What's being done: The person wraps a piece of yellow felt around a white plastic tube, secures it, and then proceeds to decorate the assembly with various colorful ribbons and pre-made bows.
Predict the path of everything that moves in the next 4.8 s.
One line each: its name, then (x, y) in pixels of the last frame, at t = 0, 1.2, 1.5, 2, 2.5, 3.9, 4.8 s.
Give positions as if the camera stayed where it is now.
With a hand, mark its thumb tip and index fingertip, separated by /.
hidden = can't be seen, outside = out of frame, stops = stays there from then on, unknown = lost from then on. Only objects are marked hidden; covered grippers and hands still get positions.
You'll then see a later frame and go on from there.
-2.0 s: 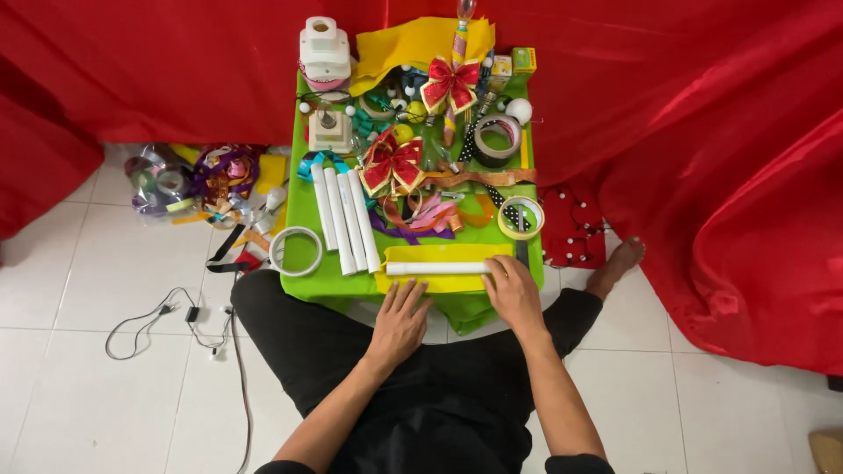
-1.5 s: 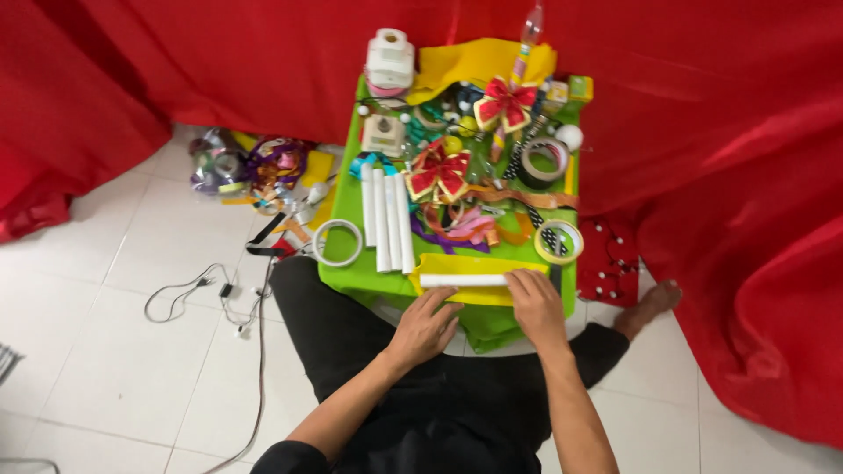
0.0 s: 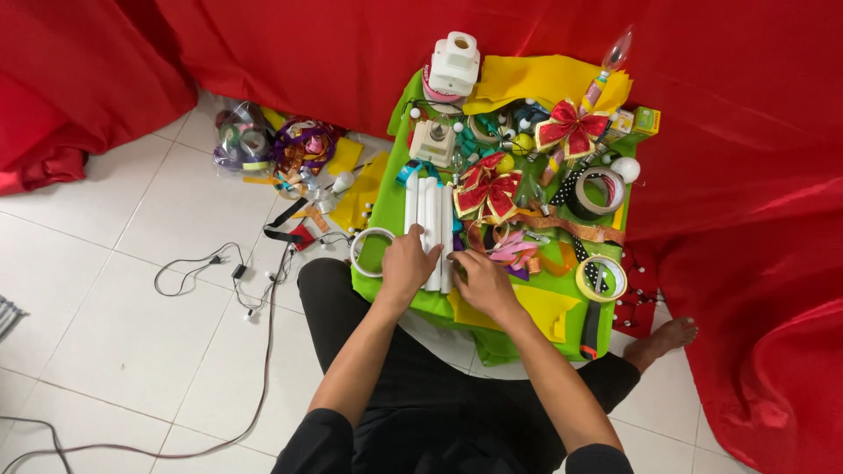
white plastic tube: (447, 238) (447, 239) (448, 236) (447, 234) (441, 236) (452, 235) (477, 250)
white plastic tube: (432, 234) (431, 234) (430, 232) (430, 231) (429, 232) (439, 237) (461, 252)
left hand: (439, 249)/(420, 233) (432, 283)/(429, 256) (433, 293)/(431, 258) (420, 293)/(429, 259) (420, 292)/(430, 260) (447, 278)/(434, 240) (467, 302)/(454, 255)
right hand: (456, 275)/(451, 259) (446, 302)/(447, 269) (450, 296)/(448, 259) (454, 294)/(442, 265) (455, 293)/(441, 267) (455, 313)/(459, 279) (475, 304)/(475, 276)

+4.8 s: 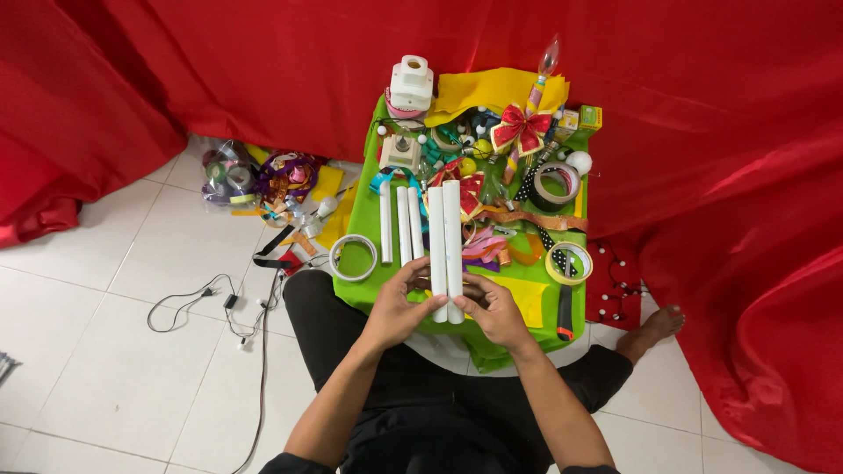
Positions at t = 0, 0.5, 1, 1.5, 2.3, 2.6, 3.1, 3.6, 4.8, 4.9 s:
white plastic tube: (453, 252) (454, 250) (455, 251) (458, 252) (503, 237) (518, 245) (503, 265) (488, 277) (475, 288) (483, 287)
white plastic tube: (437, 254) (438, 254) (438, 254) (439, 255) (405, 240) (397, 241) stops
left hand: (446, 300)/(431, 259) (446, 300)/(432, 259) (444, 301)/(434, 260) (445, 304)/(438, 262) (411, 288)/(404, 250) (400, 276)/(388, 251) (404, 268)/(389, 249) (446, 278)/(449, 274) (458, 299)/(455, 289) (454, 299)/(457, 289)
right hand: (456, 302)/(454, 277) (459, 300)/(453, 276) (463, 299)/(454, 275) (467, 299)/(455, 276) (505, 284)/(492, 262) (519, 291)/(505, 270) (508, 310)/(483, 290) (500, 324)/(474, 304) (486, 338)/(473, 312) (494, 335)/(473, 315)

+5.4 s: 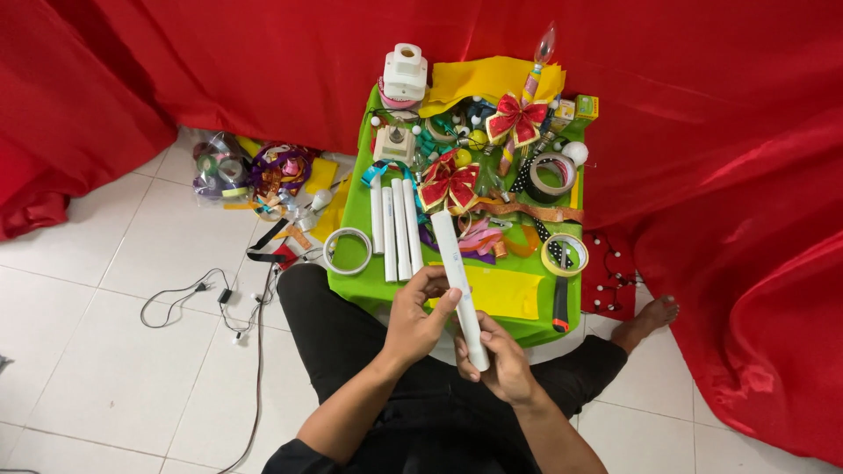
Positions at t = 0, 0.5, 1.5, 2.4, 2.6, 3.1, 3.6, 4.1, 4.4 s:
white plastic tube: (460, 290) (462, 291) (471, 298) (461, 275) (467, 275) (489, 287) (495, 264) (465, 281) (463, 283)
left hand: (459, 295)/(458, 276) (467, 320)/(461, 277) (411, 270)/(420, 259) (454, 328)/(464, 310) (449, 327)/(457, 307) (449, 327)/(458, 307) (458, 316)/(465, 302) (460, 310)/(476, 270) (452, 309)/(473, 271)
right hand: (482, 334)/(457, 317) (486, 333)/(461, 321) (513, 312)/(502, 299) (475, 298)/(474, 278) (487, 295)/(484, 277) (525, 299)/(517, 283) (506, 302)/(517, 285) (473, 328)/(477, 308) (468, 331)/(474, 311)

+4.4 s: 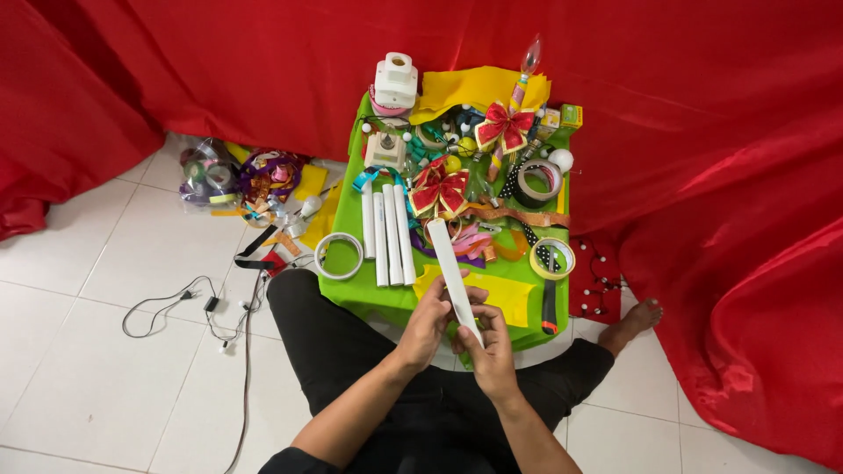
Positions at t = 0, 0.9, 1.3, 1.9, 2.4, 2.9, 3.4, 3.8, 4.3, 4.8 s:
white plastic tube: (456, 284) (468, 293) (478, 296) (446, 307) (443, 324) (443, 325) (445, 324) (445, 324) (446, 331) (447, 333)
left hand: (446, 309)/(466, 272) (463, 325)/(478, 317) (454, 333)/(459, 320) (417, 308)/(422, 292) (423, 300)/(424, 300) (424, 299)/(424, 300) (424, 301)/(425, 301) (443, 332)/(439, 319) (449, 344)/(445, 328) (450, 345)/(446, 329)
right hand: (461, 331)/(467, 312) (477, 328)/(447, 332) (492, 325)/(508, 304) (487, 322)/(477, 298) (459, 351)/(470, 338) (461, 349)/(465, 338) (460, 346)/(470, 338) (479, 336)/(459, 302) (472, 337)/(457, 320) (471, 336)/(458, 320)

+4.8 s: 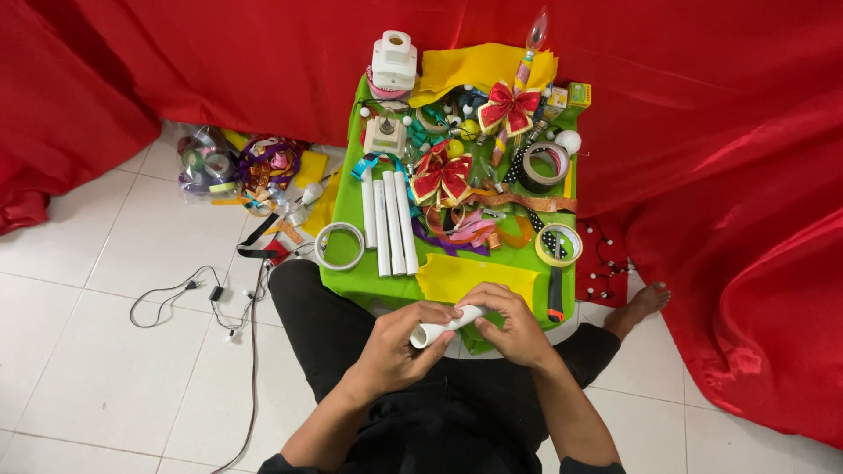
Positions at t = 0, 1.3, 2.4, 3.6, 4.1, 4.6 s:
left hand: (451, 339)/(447, 323) (450, 338)/(446, 322) (444, 330)/(439, 317) (449, 325)/(445, 315) (449, 322)/(445, 311) (448, 317)/(444, 306)

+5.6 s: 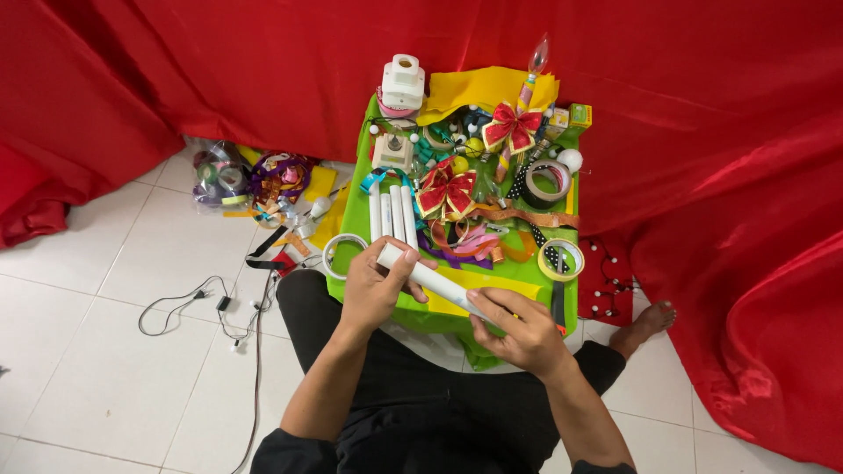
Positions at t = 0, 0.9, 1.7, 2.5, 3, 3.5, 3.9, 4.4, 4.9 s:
white plastic tube: (441, 286) (444, 287) (445, 288) (444, 288) (445, 288) (444, 287) (444, 290) (438, 303) (419, 311)
left hand: (410, 251)/(414, 255) (413, 252)/(416, 258) (414, 253)/(417, 259) (414, 256)/(418, 260) (418, 261)/(420, 261) (414, 258)/(418, 260) (413, 261)/(417, 263) (431, 291)/(428, 283) (390, 309)/(388, 300)
right hand: (474, 312)/(469, 293) (475, 308)/(472, 295) (476, 308)/(473, 294) (477, 307)/(476, 296) (474, 306)/(469, 296) (477, 308)/(477, 298) (478, 308)/(481, 301) (480, 321)/(482, 318) (557, 262)/(554, 252)

